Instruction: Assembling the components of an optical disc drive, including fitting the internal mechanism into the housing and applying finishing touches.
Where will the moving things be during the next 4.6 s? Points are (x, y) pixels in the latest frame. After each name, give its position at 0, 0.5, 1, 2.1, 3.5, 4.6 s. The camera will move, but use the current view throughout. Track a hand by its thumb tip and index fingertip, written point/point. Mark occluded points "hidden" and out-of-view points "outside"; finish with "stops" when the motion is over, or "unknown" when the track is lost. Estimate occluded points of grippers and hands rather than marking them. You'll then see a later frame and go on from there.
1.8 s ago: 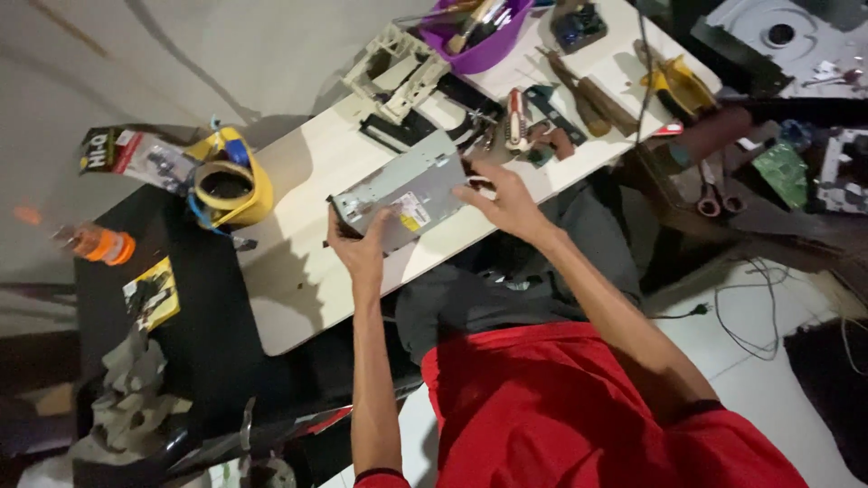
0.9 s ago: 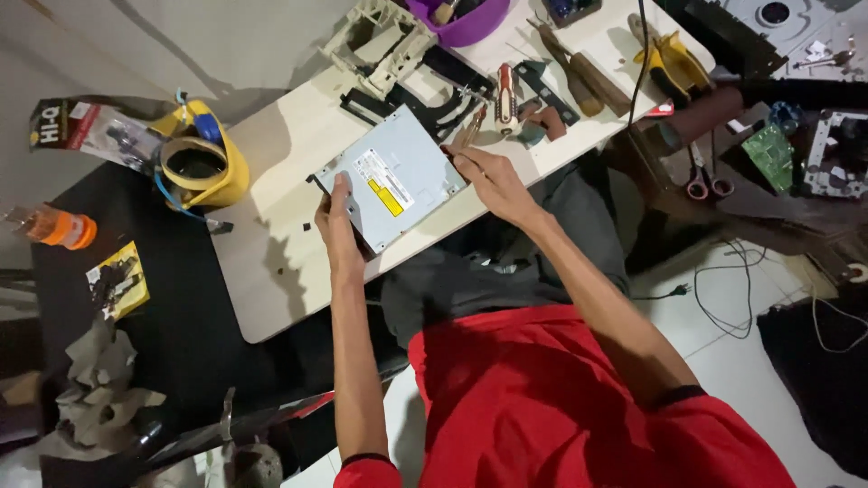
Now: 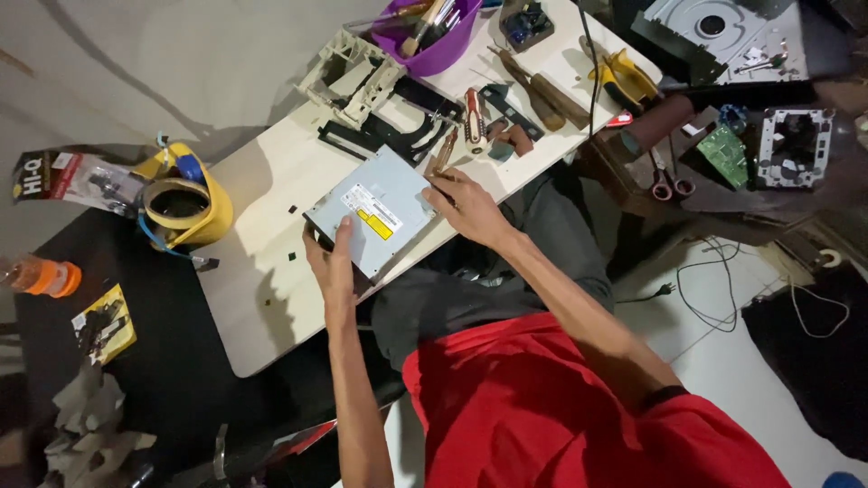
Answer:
silver optical disc drive: (374, 213) (376, 215) (370, 204) (408, 241) stops
left hand: (347, 209)/(308, 217) (337, 225)/(320, 232) (343, 228)/(289, 196) (375, 290)/(371, 281) (369, 249)/(338, 232) (292, 244)/(296, 224)
right hand: (423, 190)/(423, 181) (429, 188)/(426, 184) (427, 195)/(421, 162) (458, 293)/(454, 218) (465, 239)/(463, 220) (469, 243)/(461, 225)

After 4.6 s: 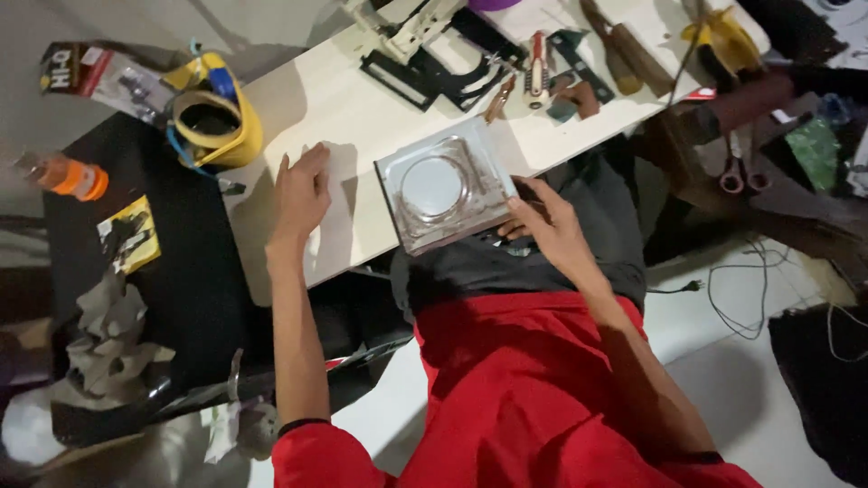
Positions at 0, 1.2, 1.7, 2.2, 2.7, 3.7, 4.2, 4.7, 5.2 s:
silver optical disc drive: (446, 184) (416, 173) (416, 173) (416, 173) (416, 173) (409, 169) stops
thin pale stick: hidden hidden hidden hidden hidden hidden (607, 84) (617, 92) (594, 44)
left hand: (324, 172)/(330, 152) (384, 121)/(388, 109) (651, 47)/(663, 36) (586, 45)/(598, 25) (369, 144)/(350, 112) (366, 152)/(345, 122) (346, 149)/(333, 124) stops
right hand: (513, 201)/(507, 180) (527, 205)/(524, 173) (530, 218)/(520, 217) (520, 220)/(519, 217) (550, 135)/(541, 147) (579, 68)/(573, 61) (585, 62)/(571, 54) (614, 72)/(594, 73) (599, 34)/(587, 37)

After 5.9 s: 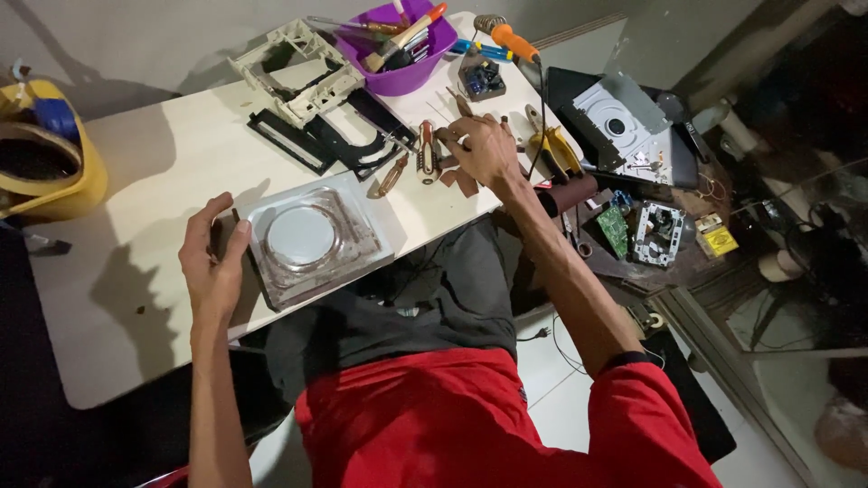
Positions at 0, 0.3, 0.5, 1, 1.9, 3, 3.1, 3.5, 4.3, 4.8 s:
right hand: (451, 146)/(450, 135) (458, 136)/(454, 120) (461, 135)/(454, 117) (436, 174)/(442, 165) (479, 137)/(479, 131) (458, 153)/(458, 128) (462, 161)/(465, 132) (507, 210)/(503, 227) (498, 211)/(495, 206) (483, 217)/(484, 204)

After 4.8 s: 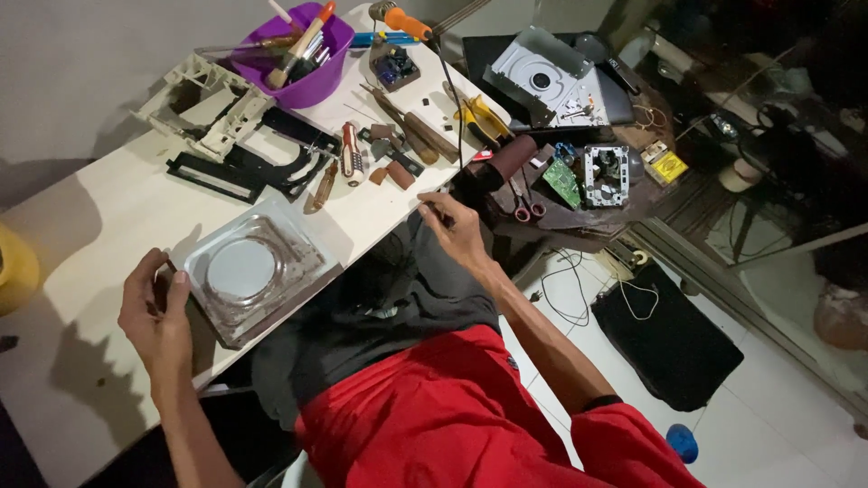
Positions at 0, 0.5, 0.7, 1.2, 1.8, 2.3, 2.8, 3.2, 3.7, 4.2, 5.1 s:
silver optical disc drive: (254, 270) (250, 269) (251, 271) (247, 271) (228, 287) (216, 286) (201, 286) (205, 285) (209, 286) (218, 286) (215, 283)
left hand: (181, 279)/(158, 255) (177, 282)/(154, 255) (176, 282)/(153, 258) (170, 275)/(142, 253) (155, 306)/(120, 286) (162, 328)/(112, 306) (165, 344)/(109, 326) (182, 366)/(128, 345) (158, 346)/(118, 329) (150, 334)/(122, 318) (154, 306)/(129, 293)
right hand: (422, 210)/(420, 196) (404, 231)/(397, 199) (389, 244)/(382, 201) (348, 271)/(340, 247) (314, 273)/(308, 255) (303, 281)/(305, 244) (271, 280)/(275, 223) (256, 270)/(252, 225) (262, 257)/(255, 229) (266, 248)/(254, 225) (266, 239)/(252, 221)

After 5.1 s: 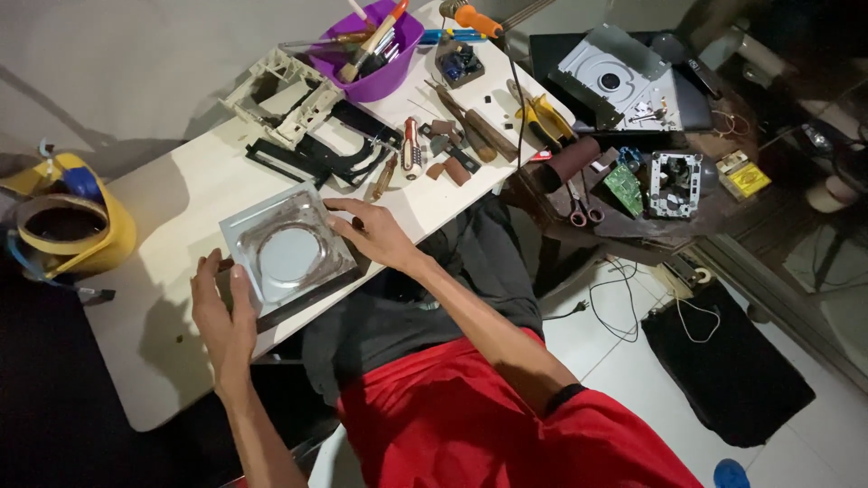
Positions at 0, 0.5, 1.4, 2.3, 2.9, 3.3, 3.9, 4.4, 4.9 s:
silver optical disc drive: (287, 252) (287, 251) (302, 255) (306, 254) (295, 254) (283, 252) stops
left hand: (238, 266)/(218, 254) (237, 266)/(219, 255) (253, 275)/(227, 260) (254, 275)/(231, 259) (244, 270)/(225, 253) (238, 272)/(219, 254) (243, 275)/(220, 254) (245, 283)/(220, 260) (240, 285)/(217, 266)
right hand: (334, 217)/(322, 200) (331, 216)/(321, 201) (345, 224)/(337, 210) (347, 225)/(338, 208) (337, 222)/(328, 204) (356, 217)/(345, 208) (487, 90)/(477, 97) (440, 124)/(441, 128) (441, 129)/(443, 130)

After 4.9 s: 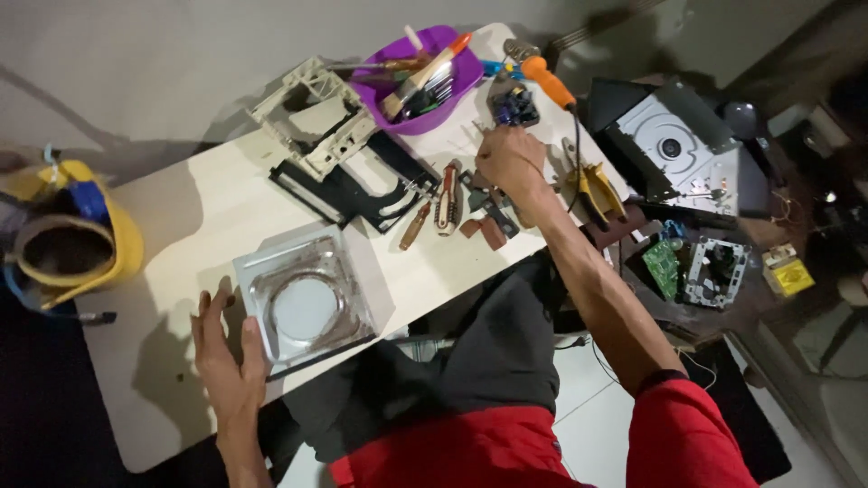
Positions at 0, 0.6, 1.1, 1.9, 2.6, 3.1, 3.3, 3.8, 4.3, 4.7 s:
reddish-brown sandpaper roll: (617, 225) (617, 225) (617, 225) (617, 225) (617, 225) (617, 225) (617, 225) (611, 236) (625, 273) (567, 313)
thin pale stick: hidden hidden hidden (523, 251) (465, 265) (433, 256) (431, 255) (440, 275) hidden hidden
left hand: (253, 322)/(228, 294) (264, 322)/(239, 296) (268, 323)/(244, 292) (358, 344)/(364, 322) (462, 269)/(459, 265) (446, 264)/(451, 254) (445, 263)/(449, 251) (455, 267)/(460, 256) (495, 301)/(503, 303) (570, 327)/(546, 299)
right hand: (487, 159)/(488, 160) (487, 168)/(489, 156) (498, 218)/(493, 198) (501, 244)/(500, 235) (472, 265)/(477, 259) (506, 242)/(501, 235) (551, 266)/(552, 271) (597, 256)/(614, 250) (622, 297)/(628, 295) (572, 342)/(580, 332)

